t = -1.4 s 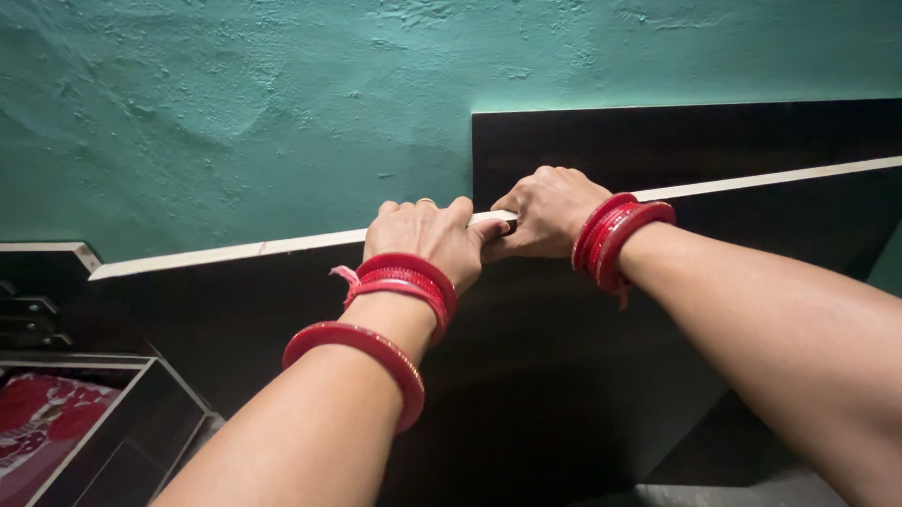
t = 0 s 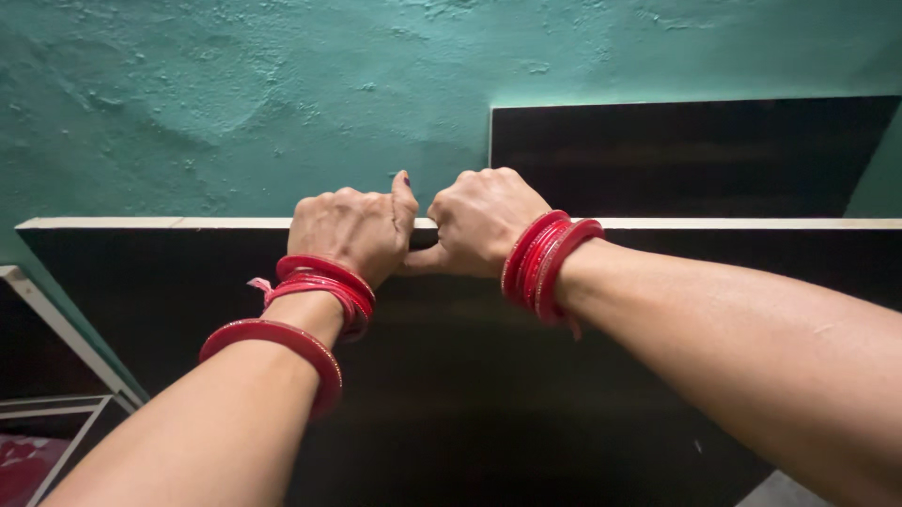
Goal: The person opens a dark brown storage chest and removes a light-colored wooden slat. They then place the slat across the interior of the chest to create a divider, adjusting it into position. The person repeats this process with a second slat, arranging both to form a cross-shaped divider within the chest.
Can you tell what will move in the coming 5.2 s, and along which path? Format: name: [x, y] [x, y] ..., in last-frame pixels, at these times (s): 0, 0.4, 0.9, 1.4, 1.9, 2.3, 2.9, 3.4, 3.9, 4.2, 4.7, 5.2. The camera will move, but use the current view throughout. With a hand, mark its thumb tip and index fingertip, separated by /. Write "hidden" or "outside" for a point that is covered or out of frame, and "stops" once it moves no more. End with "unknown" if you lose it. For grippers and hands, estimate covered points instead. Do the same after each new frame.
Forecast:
large dark wooden panel with pale edge: [472, 366] [463, 371] [485, 358] [480, 352] [484, 361] [458, 362] [407, 415] [321, 476] outside [335, 503] [450, 422] [535, 392]
left hand: [402, 181]/[382, 237] [410, 182]/[379, 230] [416, 200]/[376, 215] [399, 185]/[381, 225] [373, 175]/[352, 234] [369, 160]/[341, 212] [291, 190]/[265, 252] [147, 244]/[126, 319] [102, 281]/[68, 363] [231, 242]/[219, 302] [466, 196]/[432, 245] [528, 184]/[488, 246]
right hand: [393, 268]/[463, 246] [378, 264]/[461, 239] [431, 193]/[460, 236] [438, 176]/[460, 229] [401, 192]/[436, 243] [396, 171]/[428, 226] [323, 193]/[368, 249] [177, 245]/[262, 296] [111, 298]/[223, 341] [253, 245]/[317, 298] [514, 190]/[541, 237] [558, 193]/[569, 233]

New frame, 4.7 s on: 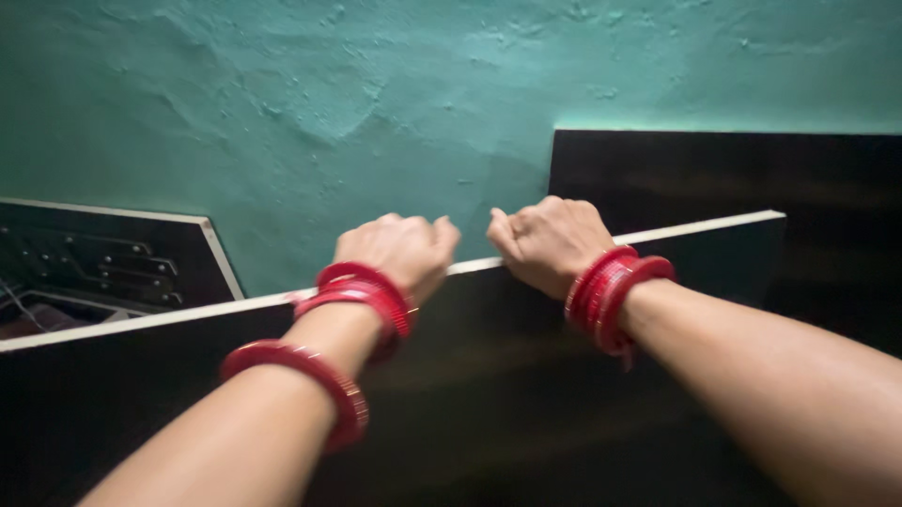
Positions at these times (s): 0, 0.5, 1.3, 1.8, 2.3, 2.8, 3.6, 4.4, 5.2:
large dark wooden panel with pale edge: [423, 401] [501, 388] [329, 495] outside outside outside outside outside outside
left hand: [447, 214]/[427, 254] [509, 206]/[481, 258] [93, 217]/[103, 317] unknown
right hand: [498, 210]/[530, 253] [538, 215]/[558, 251] [225, 169]/[359, 237] unknown

